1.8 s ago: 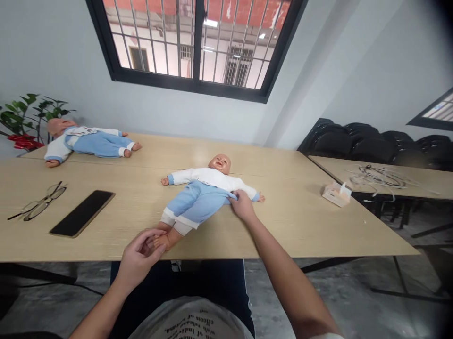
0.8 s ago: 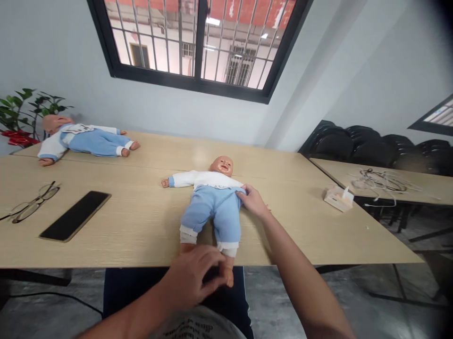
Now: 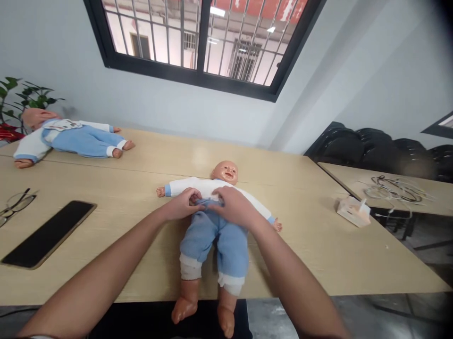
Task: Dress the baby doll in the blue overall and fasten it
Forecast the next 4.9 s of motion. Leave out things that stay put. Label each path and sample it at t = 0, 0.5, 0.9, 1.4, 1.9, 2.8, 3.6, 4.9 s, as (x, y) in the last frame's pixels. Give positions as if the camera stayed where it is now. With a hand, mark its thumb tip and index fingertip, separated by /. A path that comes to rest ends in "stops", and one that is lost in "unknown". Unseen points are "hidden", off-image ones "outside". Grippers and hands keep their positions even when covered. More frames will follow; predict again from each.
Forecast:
left hand: (205, 206)/(201, 200) (208, 204)/(201, 202) (203, 197)/(200, 192) (203, 197)/(198, 196) (201, 198)/(200, 196) (193, 198)/(196, 193) (194, 194)/(192, 187) (193, 200)/(199, 195)
right hand: (216, 201)/(215, 194) (214, 210)/(222, 207) (216, 203)/(216, 207) (211, 191)/(208, 182) (213, 189)/(212, 188) (206, 182)/(200, 181) (218, 180)/(207, 179) (195, 194)/(199, 197)

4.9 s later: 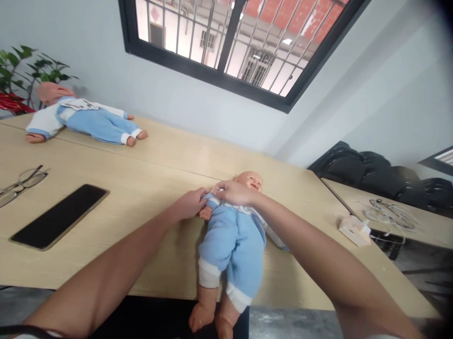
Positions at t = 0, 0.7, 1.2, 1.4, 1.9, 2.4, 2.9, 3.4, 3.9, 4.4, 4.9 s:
baby doll in white top: (235, 222) (235, 224) (235, 222) (235, 222) (234, 220) (235, 225) (234, 225) (239, 228) (241, 229) (240, 231) (250, 233)
blue doll overall with bib: (233, 239) (233, 240) (232, 239) (232, 238) (232, 238) (232, 245) (230, 245) (234, 246) (236, 248) (242, 251) (246, 252)
left hand: (208, 200)/(213, 195) (204, 194)/(206, 190) (214, 198)/(200, 210) (214, 203)/(204, 195) (215, 205)/(206, 201) (198, 197)/(193, 197) (195, 204)/(188, 205) (202, 201)/(194, 196) (265, 211)/(267, 210) (258, 206)/(259, 209) (261, 202)/(262, 202)
right hand: (212, 194)/(214, 198) (208, 198)/(218, 203) (211, 187)/(218, 189) (206, 187)/(217, 189) (218, 179)/(223, 183) (234, 182)/(237, 188) (266, 221)/(265, 231) (274, 224)/(272, 221) (275, 225)/(276, 225) (293, 238)/(298, 229) (269, 222)/(262, 221)

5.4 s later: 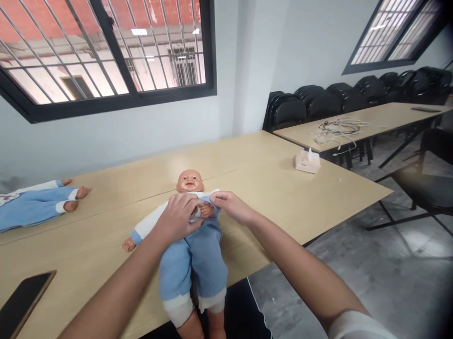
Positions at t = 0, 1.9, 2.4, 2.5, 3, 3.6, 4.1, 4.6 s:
baby doll in white top: (193, 230) (194, 228) (198, 231) (197, 231) (197, 229) (207, 209) (203, 213) (200, 220)
blue doll overall with bib: (193, 249) (194, 247) (197, 250) (196, 250) (197, 241) (210, 221) (206, 226) (202, 233)
left hand: (201, 212)/(201, 205) (186, 201)/(177, 198) (201, 208)/(197, 207) (205, 206)/(203, 204) (248, 244)/(260, 246) (181, 276)/(181, 276) (187, 273)/(188, 274) (186, 290)/(185, 286)

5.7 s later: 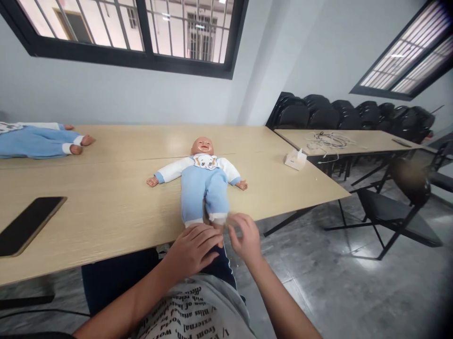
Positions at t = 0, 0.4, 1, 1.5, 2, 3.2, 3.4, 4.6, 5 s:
baby doll in white top: (204, 177) (204, 180) (204, 179) (204, 180) (204, 181) (204, 180) (203, 176) (255, 131) (257, 131)
blue doll overall with bib: (204, 187) (203, 191) (203, 191) (203, 192) (205, 195) (203, 189) (201, 185) (251, 133) (251, 133)
left hand: (215, 251)/(223, 239) (208, 240)/(215, 236) (208, 245)/(212, 242) (201, 243)/(207, 229) (185, 173)/(185, 175) (185, 178)/(187, 181) (177, 172)/(178, 176) unknown
right hand: (229, 226)/(226, 218) (222, 230)/(217, 229) (222, 228)/(220, 234) (229, 197)/(227, 189) (224, 171)/(221, 175) (189, 219)/(182, 199) (183, 203)/(180, 187) (227, 129)/(227, 128) (198, 164)/(195, 160)

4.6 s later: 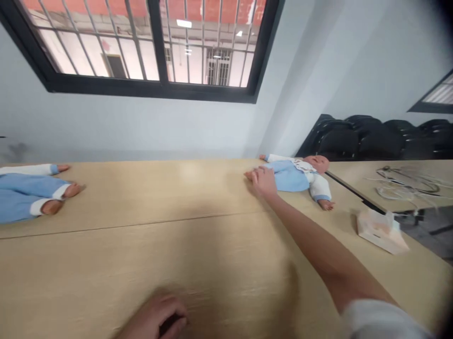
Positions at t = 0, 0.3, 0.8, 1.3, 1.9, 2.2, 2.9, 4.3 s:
baby doll in white top: (296, 175) (298, 174) (298, 174) (298, 174) (298, 174) (298, 174) (298, 174) (259, 193)
blue doll overall with bib: (289, 177) (289, 176) (289, 176) (289, 176) (289, 176) (289, 176) (289, 176) (250, 196)
right hand: (255, 174)/(254, 171) (213, 249)/(207, 236) (208, 245)/(199, 239) (215, 246)/(206, 239) (219, 239)/(211, 237) (218, 239)/(211, 237) (251, 196)/(254, 186) (224, 224)/(224, 215)

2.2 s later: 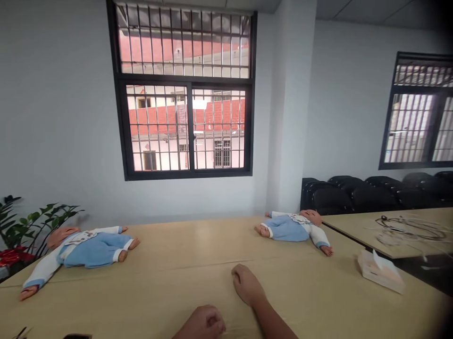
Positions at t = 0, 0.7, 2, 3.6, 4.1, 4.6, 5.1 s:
baby doll in white top: (292, 227) (292, 227) (262, 239) (238, 298) (234, 302) (229, 298) (235, 300)
blue doll overall with bib: (287, 229) (287, 229) (257, 243) (242, 321) (238, 329) (228, 326) (226, 321)
left hand: (222, 324)/(223, 329) (222, 328)/outside (221, 335)/outside outside outside (190, 321)/(196, 311) (181, 310)/(183, 298)
right hand: (239, 277)/(233, 276) (259, 244)/(260, 237) (242, 266)/(240, 259) (252, 294)/(253, 281) (254, 286)/(251, 276) (213, 268)/(211, 265) unknown

